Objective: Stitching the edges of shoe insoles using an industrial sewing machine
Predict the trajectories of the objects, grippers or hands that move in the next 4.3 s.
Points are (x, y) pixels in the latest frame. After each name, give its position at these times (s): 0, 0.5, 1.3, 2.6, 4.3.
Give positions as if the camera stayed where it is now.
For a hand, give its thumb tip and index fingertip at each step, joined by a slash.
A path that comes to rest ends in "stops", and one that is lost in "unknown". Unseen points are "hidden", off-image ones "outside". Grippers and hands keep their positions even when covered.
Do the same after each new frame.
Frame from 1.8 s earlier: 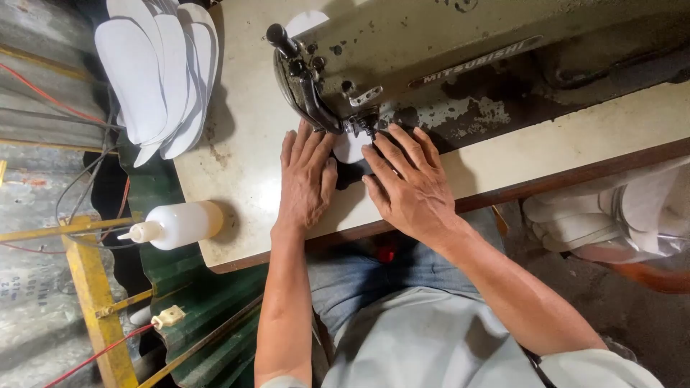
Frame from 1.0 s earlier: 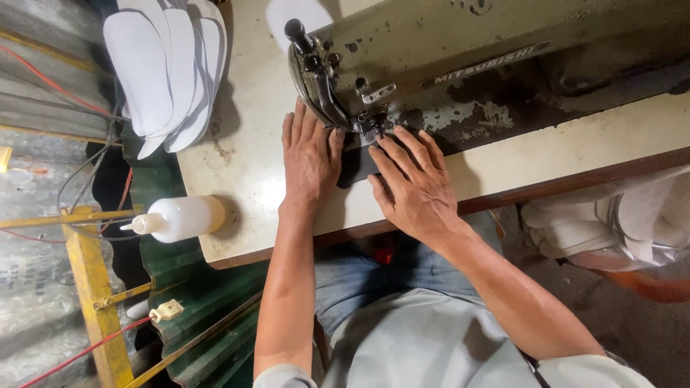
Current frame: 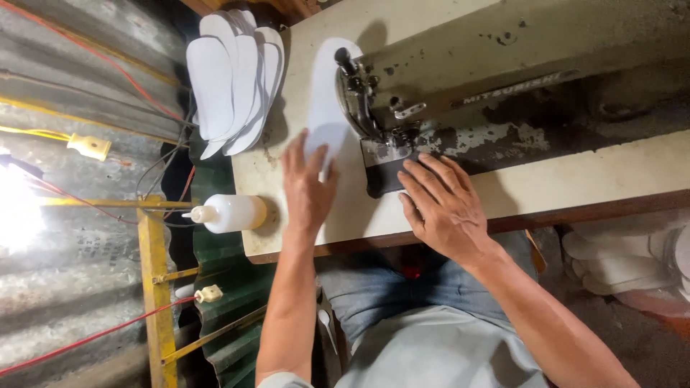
white shoe insole: (330, 99) hidden hidden (227, 83) (227, 83)
white shoe insole: hidden hidden outside (382, 247) (393, 223)
right hand: (398, 194)/(397, 175) (495, 277)/(486, 248) outside (403, 296)/(396, 259) outside

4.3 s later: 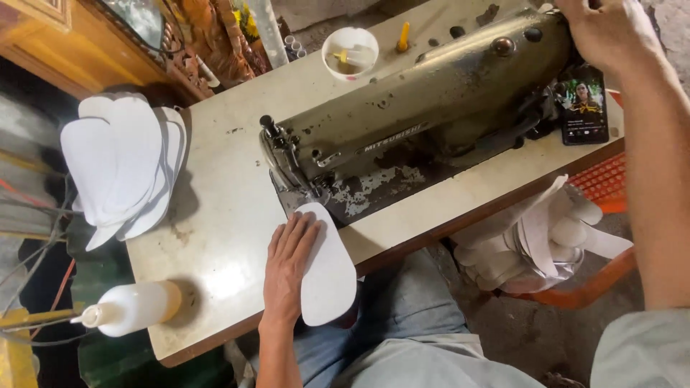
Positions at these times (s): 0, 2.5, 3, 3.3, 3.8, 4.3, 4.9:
white shoe insole: (326, 265) (320, 255) (317, 253) (315, 253) (312, 250) (306, 244) (300, 228)
left hand: (325, 257)/(317, 221) (298, 247)/(314, 218) (297, 245)/(311, 217) (298, 244)/(310, 217) (310, 245)/(303, 213) (281, 248)/(288, 226) (323, 274)/(303, 243)

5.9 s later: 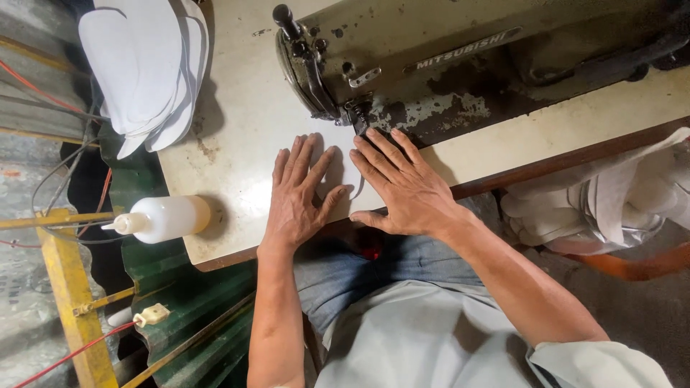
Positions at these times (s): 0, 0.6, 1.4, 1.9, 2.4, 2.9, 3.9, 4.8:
white shoe insole: (332, 138) (331, 122) (322, 112) (316, 102) (293, 106) (284, 133) (325, 165) (331, 154)
left hand: (350, 189)/(334, 147) (348, 172)/(330, 131) (340, 155)/(327, 117) (339, 152)/(330, 118) (340, 154)/(328, 125) (343, 166)/(319, 134) (360, 221)/(340, 188) (370, 221)/(342, 190)
right hand: (349, 220)/(351, 156) (352, 178)/(355, 147) (349, 178)/(353, 144) (349, 180)/(352, 145) (348, 181)/(350, 144) (348, 181)/(350, 144) (349, 176)/(350, 148) (355, 169)/(351, 145)

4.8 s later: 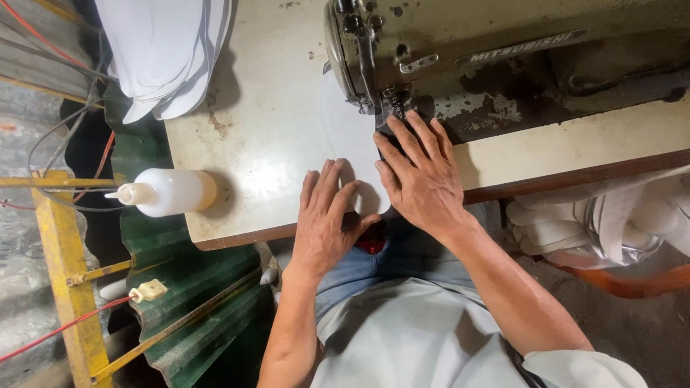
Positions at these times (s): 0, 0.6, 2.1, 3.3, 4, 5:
white shoe insole: (351, 142) (349, 131) (349, 108) (318, 90) (305, 144) (358, 162)
left hand: (384, 215)/(358, 180) (389, 199)/(364, 162) (359, 155)/(350, 116) (357, 138)/(349, 107) (361, 164)/(345, 128) (385, 232)/(371, 202)

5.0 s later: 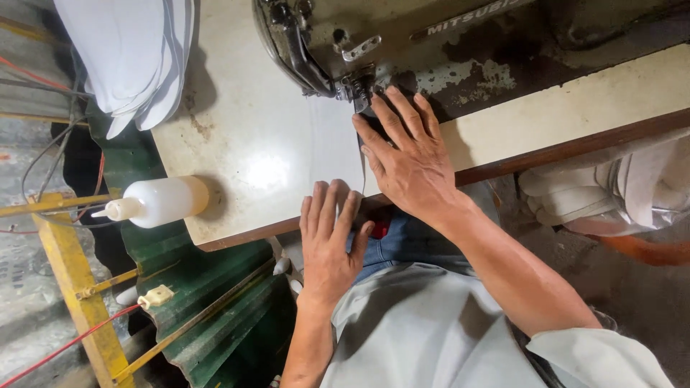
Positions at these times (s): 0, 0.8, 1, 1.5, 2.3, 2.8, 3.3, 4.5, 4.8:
white shoe insole: (336, 153) (338, 145) (338, 140) (336, 130) (328, 113) (324, 99) (329, 100) (279, 90) (290, 122)
left hand: (373, 223)/(355, 193) (362, 203)/(343, 173) (363, 200)/(342, 169) (357, 187)/(338, 158) (352, 167)/(331, 138) (351, 153)/(330, 126) (347, 144)/(329, 113) (337, 135)/(328, 107) (341, 146)/(325, 116)
right hand: (361, 146)/(354, 119) (367, 143)/(353, 119) (367, 143)/(353, 118) (367, 144)/(355, 119) (368, 142)/(355, 119) (370, 143)/(354, 119) (383, 148)/(360, 124) (374, 144)/(364, 123) (375, 146)/(366, 126)

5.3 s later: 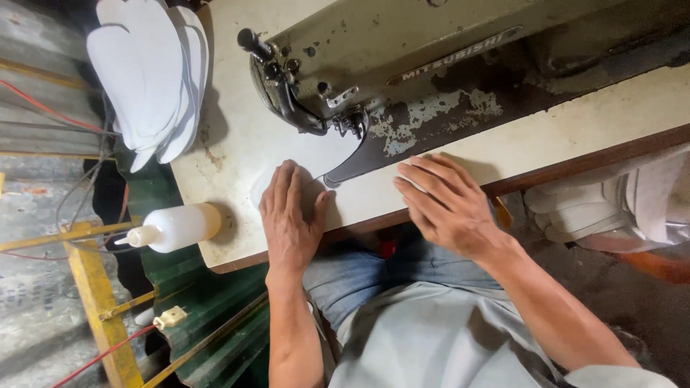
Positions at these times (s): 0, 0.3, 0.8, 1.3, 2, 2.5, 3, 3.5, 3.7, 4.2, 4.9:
white shoe insole: (302, 164) (318, 165) (321, 167) (322, 170) (332, 166) (339, 176) (363, 206) (359, 197) (361, 190) (363, 175) (355, 169)
left hand: (330, 193)/(303, 167) (326, 208)/(304, 186) (325, 220)/(308, 201) (337, 228)/(318, 206) (356, 228)/(340, 202) (339, 224)/(347, 199) (355, 268)/(362, 239) (343, 226)/(360, 201) (362, 241)/(367, 203) (383, 251)/(359, 203) (377, 233)/(353, 194)
right hand: (405, 197)/(394, 183) (663, 165)/(659, 145) outside outside outside outside (397, 200)/(378, 170) (385, 177)/(360, 153) (390, 177)/(365, 155) (397, 177)/(367, 156) (388, 178)/(362, 158)

